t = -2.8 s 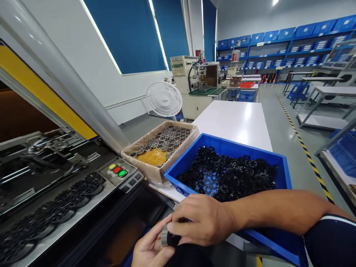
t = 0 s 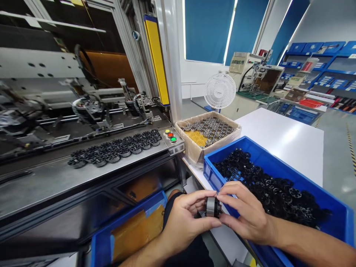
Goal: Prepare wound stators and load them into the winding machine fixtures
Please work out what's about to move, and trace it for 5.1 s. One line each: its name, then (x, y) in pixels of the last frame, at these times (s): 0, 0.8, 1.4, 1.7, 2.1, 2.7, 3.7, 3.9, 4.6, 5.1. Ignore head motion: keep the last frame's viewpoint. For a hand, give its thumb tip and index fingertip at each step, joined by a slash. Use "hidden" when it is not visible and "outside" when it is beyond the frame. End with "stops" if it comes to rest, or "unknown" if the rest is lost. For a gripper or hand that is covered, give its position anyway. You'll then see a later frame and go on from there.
silver metal stator core: (210, 207) (210, 207) (212, 209) (209, 212) (89, 172) hidden (62, 160) stops
silver metal stator core: hidden hidden hidden hidden hidden hidden hidden (187, 163) (210, 209) (207, 207)
black plastic end cap: (205, 207) (205, 208) (207, 214) (204, 216) hidden hidden hidden hidden hidden hidden
left hand: (222, 227)/(217, 194) (221, 231)/(217, 196) (215, 220)/(220, 191) (216, 225)/(223, 199) (95, 177)/(96, 170) (76, 156)/(80, 147) (198, 129)/(197, 119) (192, 167)/(192, 157) (219, 231)/(216, 199) (216, 230)/(212, 196)
right hand: (221, 213)/(217, 201) (222, 213)/(216, 202) (219, 214)/(210, 188) (215, 214)/(208, 200) (225, 196)/(219, 181) (244, 189)/(237, 185) (238, 188)/(236, 187) (239, 172)/(238, 175) (220, 214)/(218, 218) (219, 211)/(213, 200)

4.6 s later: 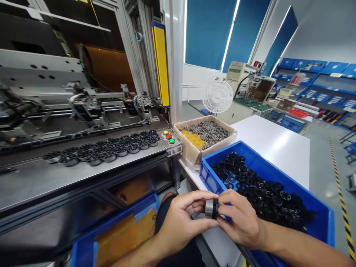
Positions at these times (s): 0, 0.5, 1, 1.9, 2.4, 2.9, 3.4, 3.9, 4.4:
silver metal stator core: (209, 208) (207, 206) (207, 207) (206, 199) (200, 198) (190, 199) (211, 208) (206, 208) (205, 208)
black plastic end cap: (215, 209) (213, 208) (212, 210) (201, 203) (195, 200) (185, 200) (205, 210) (200, 209) (199, 210)
left hand: (218, 229)/(216, 198) (215, 228)/(212, 196) (214, 227)/(211, 197) (208, 206)/(211, 193) (208, 208)/(206, 183) (199, 212)/(197, 188) (220, 231)/(216, 199) (215, 227)/(211, 196) (214, 227)/(211, 196)
right hand: (219, 212)/(216, 216) (217, 211)/(213, 199) (216, 217)/(212, 202) (214, 190)/(215, 178) (231, 180)/(233, 177) (232, 175)/(234, 174) (220, 205)/(215, 204) (216, 214)/(212, 200) (216, 215)/(212, 201)

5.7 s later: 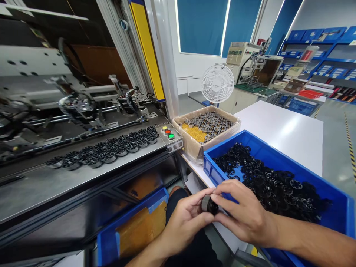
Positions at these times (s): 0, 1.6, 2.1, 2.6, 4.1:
silver metal stator core: (206, 204) hidden (36, 169) stops
left hand: (215, 219)/(217, 191) (99, 142)/(92, 130) (192, 124)/(188, 121) (197, 120)/(194, 117) (219, 230)/(214, 195)
right hand: (217, 214)/(211, 203) (234, 182)/(228, 177) (235, 184)/(230, 188) unknown

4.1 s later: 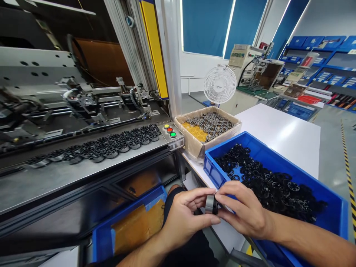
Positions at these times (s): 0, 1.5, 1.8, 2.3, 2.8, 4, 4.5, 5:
silver metal stator core: (210, 205) (202, 193) (200, 195) (213, 203) (210, 205) (210, 206) (214, 208) (59, 169)
black plastic end cap: (215, 206) (199, 197) (195, 197) (208, 203) (204, 206) (205, 206) hidden hidden
black plastic end cap: hidden hidden hidden (219, 204) (216, 206) (217, 208) (219, 211) hidden
left hand: (221, 226)/(216, 192) (211, 200)/(210, 184) (208, 206)/(208, 183) (223, 221)/(221, 189) (222, 225)/(218, 192) (223, 228)/(221, 194) (214, 223)/(221, 193) (73, 170)/(76, 163)
right hand: (221, 209)/(215, 200) (231, 169)/(232, 165) (237, 160)/(236, 160) (224, 198)/(218, 196) (222, 209)/(217, 199) (221, 221)/(216, 201) (217, 212)/(212, 192) unknown

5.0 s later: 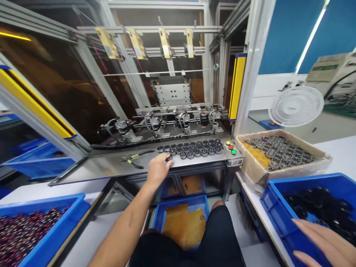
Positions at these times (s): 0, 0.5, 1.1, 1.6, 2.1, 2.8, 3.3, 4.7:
silver metal stator core: hidden hidden hidden (274, 183) (299, 263) (292, 257) (263, 234) (286, 252)
black plastic end cap: hidden hidden hidden hidden outside outside (258, 235) (278, 248)
left hand: (173, 161)/(174, 157) (194, 151)/(193, 141) (259, 152)/(255, 147) (278, 188)/(279, 175) outside/(307, 252) outside/(306, 247) (279, 249)/(276, 227) outside/(302, 243)

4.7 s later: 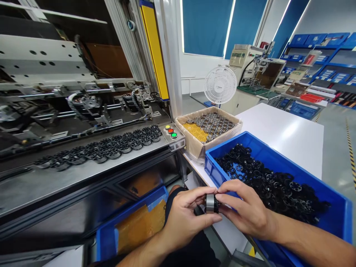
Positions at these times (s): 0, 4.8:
right hand: (224, 206)/(218, 201) outside

